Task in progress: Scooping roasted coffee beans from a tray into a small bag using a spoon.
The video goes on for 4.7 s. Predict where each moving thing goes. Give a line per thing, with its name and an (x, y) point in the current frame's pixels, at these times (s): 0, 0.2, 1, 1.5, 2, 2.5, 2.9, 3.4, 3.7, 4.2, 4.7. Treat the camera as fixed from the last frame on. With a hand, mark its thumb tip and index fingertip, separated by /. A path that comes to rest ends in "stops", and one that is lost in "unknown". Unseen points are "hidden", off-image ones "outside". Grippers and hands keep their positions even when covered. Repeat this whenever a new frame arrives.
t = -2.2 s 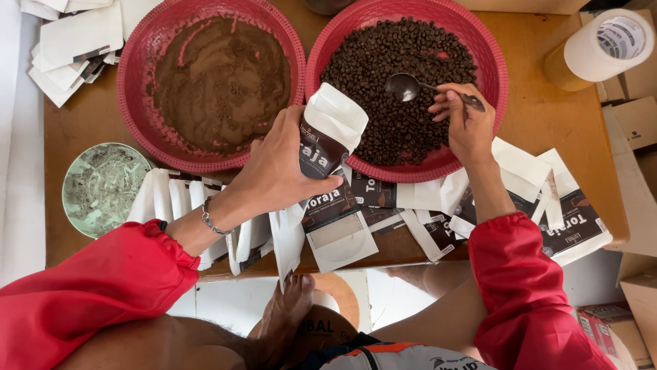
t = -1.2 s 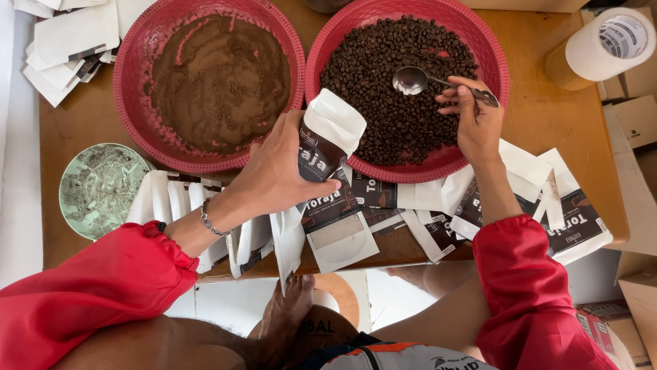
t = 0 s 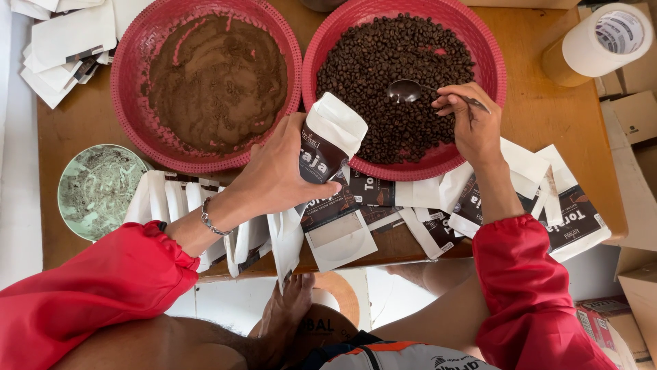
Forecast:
white and brown Toraja coffee bag: (331, 139) (331, 140) (340, 146) (332, 146) (333, 144) (332, 144) (331, 145) (332, 145) (344, 148) (393, 154) (383, 115)
metal spoon: (434, 94) (442, 94) (464, 91) (443, 89) (450, 89) (445, 92) (447, 91) (457, 85) (466, 90) (552, 151) (552, 151)
left hand: (340, 186)/(315, 124) (342, 187)/(316, 122) (344, 195)/(320, 127) (336, 198)/(311, 129) (337, 194)/(313, 127) (336, 194)/(311, 127) (338, 194)/(313, 128) (336, 196)/(311, 128) (348, 198)/(327, 130) (378, 204)/(365, 127) (391, 197)/(354, 77)
right hand: (454, 94)/(440, 91) (463, 89)/(448, 90) (491, 86)/(472, 89) (467, 86)/(447, 87) (476, 88)/(454, 91) (466, 86)/(450, 90) (470, 84)/(453, 89) (485, 81)/(464, 83) (492, 78)/(472, 86) (613, 151)/(565, 152) (582, 167)/(566, 154)

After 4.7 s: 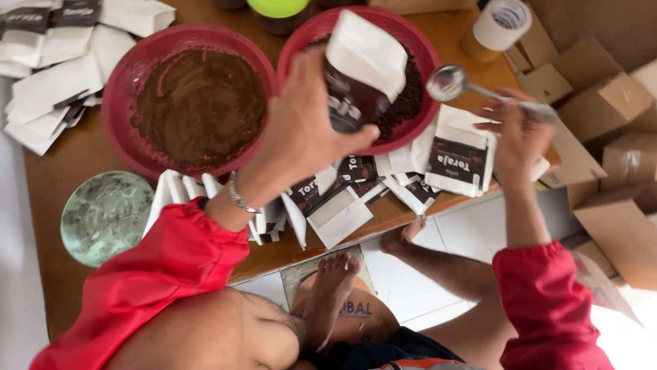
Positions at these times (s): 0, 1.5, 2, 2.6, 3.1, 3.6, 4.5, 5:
white and brown Toraja coffee bag: (361, 72) (300, 60) (302, 58) (307, 60) (314, 60) (308, 64) (318, 66) (322, 73)
metal spoon: (487, 94) (415, 85) (407, 60) (404, 86) (382, 77) (364, 71) (367, 70) (384, 54)
left hand: (379, 136)/(335, 48) (339, 101)/(289, 45) (338, 94)/(287, 49) (340, 100)/(292, 49) (345, 100)/(300, 50) (340, 103)/(295, 53) (344, 106)/(301, 51) (344, 114)/(303, 59)
right hand: (510, 99)/(496, 93) (425, 86)/(418, 83) (424, 71)/(415, 60) (414, 87)/(406, 81) (391, 90)/(380, 75) (379, 75)/(368, 70) (381, 76)/(372, 70) (403, 53)/(387, 53)

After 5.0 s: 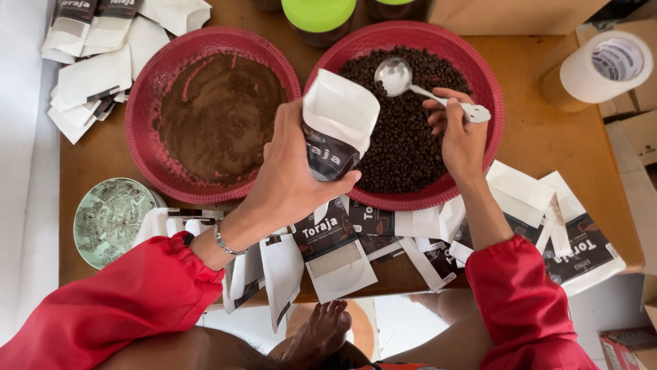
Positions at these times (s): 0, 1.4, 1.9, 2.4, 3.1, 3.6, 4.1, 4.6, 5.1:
white and brown Toraja coffee bag: (338, 125) (355, 133) (344, 138) (341, 143) (341, 145) (352, 147) (365, 149) (371, 153) (372, 148)
metal spoon: (429, 95) (458, 100) (483, 86) (454, 80) (444, 86) (451, 92) (462, 101) (477, 110) (493, 112)
left hand: (357, 177)/(319, 106) (364, 183)/(330, 115) (354, 185)/(323, 119) (350, 188)/(321, 122) (347, 189)/(321, 124) (358, 193)/(334, 126) (364, 197)/(345, 125) (370, 201)/(349, 130) (374, 196)/(346, 128)
right hand: (453, 98)/(434, 93) (466, 123)/(462, 105) (494, 107)/(491, 86) (461, 101)/(465, 77) (463, 98)/(452, 85) (470, 106)/(459, 93) (484, 112)/(467, 100) (502, 119)/(483, 109) (526, 117)/(502, 114)

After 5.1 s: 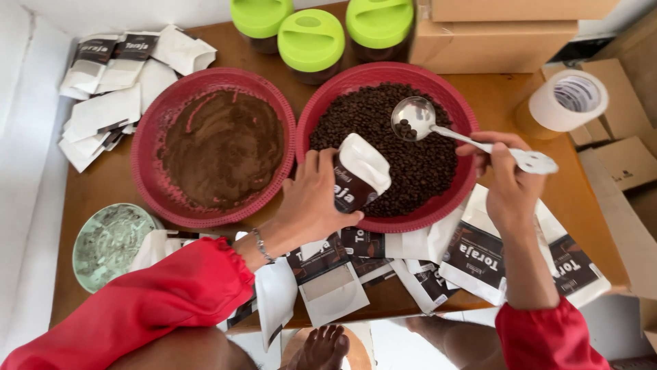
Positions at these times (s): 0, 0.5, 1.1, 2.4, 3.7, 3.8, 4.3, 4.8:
white and brown Toraja coffee bag: (359, 173) (354, 163) (357, 167) (360, 173) (346, 173) stops
metal spoon: (467, 140) (475, 125) (468, 179) (437, 180) (419, 173) stops
left hand: (363, 218)/(335, 155) (364, 210)/(329, 145) (362, 215)/(334, 151) (364, 221)/(337, 156) (351, 222)/(325, 159) stops
right hand: (496, 144)/(475, 141) (506, 132)/(486, 127) (488, 150)/(478, 177) (452, 153)/(445, 177) (430, 149)/(422, 174) (429, 149)/(421, 174) (433, 147)/(425, 171) (434, 147)/(424, 170)

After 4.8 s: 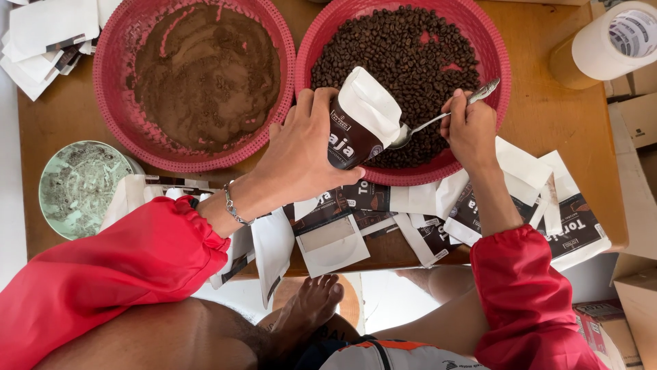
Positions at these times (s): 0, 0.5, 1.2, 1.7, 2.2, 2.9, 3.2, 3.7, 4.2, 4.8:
white and brown Toraja coffee bag: (362, 118) (364, 121) (362, 121) (364, 122) (367, 123) (368, 125) (358, 136) (391, 176) (273, 191) (212, 310)
metal spoon: (438, 117) (437, 123) (438, 120) (440, 122) (441, 118) (439, 124) (479, 115) (482, 190) (523, 139) (472, 128)
left hand: (362, 176)/(337, 102) (363, 178)/(339, 104) (362, 178)/(337, 105) (364, 178)/(340, 104) (365, 180)/(343, 105) (365, 181)/(343, 109) (350, 187)/(333, 113) (385, 234)/(362, 149) (324, 264)/(246, 152) (271, 341)/(212, 269)
right hand: (458, 90)/(442, 117) (458, 97)/(445, 120) (453, 96)/(443, 117) (456, 97)/(445, 122) (454, 97)/(440, 120) (452, 105)/(440, 126) (513, 92)/(487, 113) (514, 198)/(484, 189) (558, 151)/(543, 137) (483, 114)/(467, 126)

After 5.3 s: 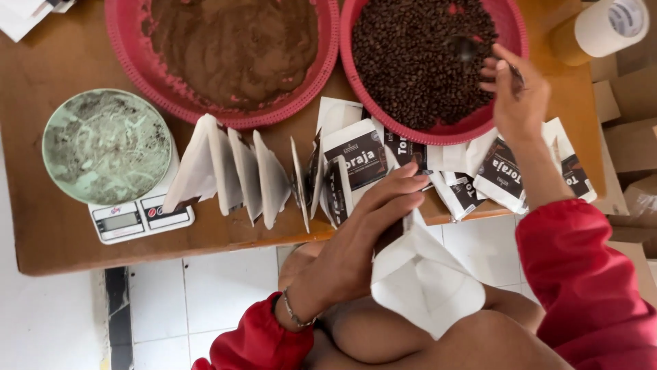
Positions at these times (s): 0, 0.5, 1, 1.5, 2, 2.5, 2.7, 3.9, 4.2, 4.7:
white and brown Toraja coffee bag: (423, 272) (382, 274) (387, 275) (384, 274) (385, 277) (378, 274) (379, 275) (380, 276) (373, 276) (375, 273)
metal spoon: (490, 60) (521, 91) (469, 102) (480, 61) (515, 87) (487, 99) (462, 101) (479, 103) (456, 91) (443, 81)
left hand: (419, 245)/(416, 199) (411, 265)/(383, 203) (410, 265)/(383, 206) (397, 269)/(381, 209) (404, 260)/(381, 207) (399, 256)/(375, 207) (396, 257)/(375, 207) (399, 265)/(376, 207) (383, 265)/(366, 209) (384, 257)/(369, 204)
right hand: (499, 67)/(493, 47) (542, 74)/(523, 100) (482, 91)/(464, 102) (492, 63)/(482, 54) (536, 72)/(524, 85) (509, 79)/(496, 104) (474, 91)/(461, 101) (495, 86)/(480, 101) (467, 71)/(456, 90) (454, 67)/(446, 77)

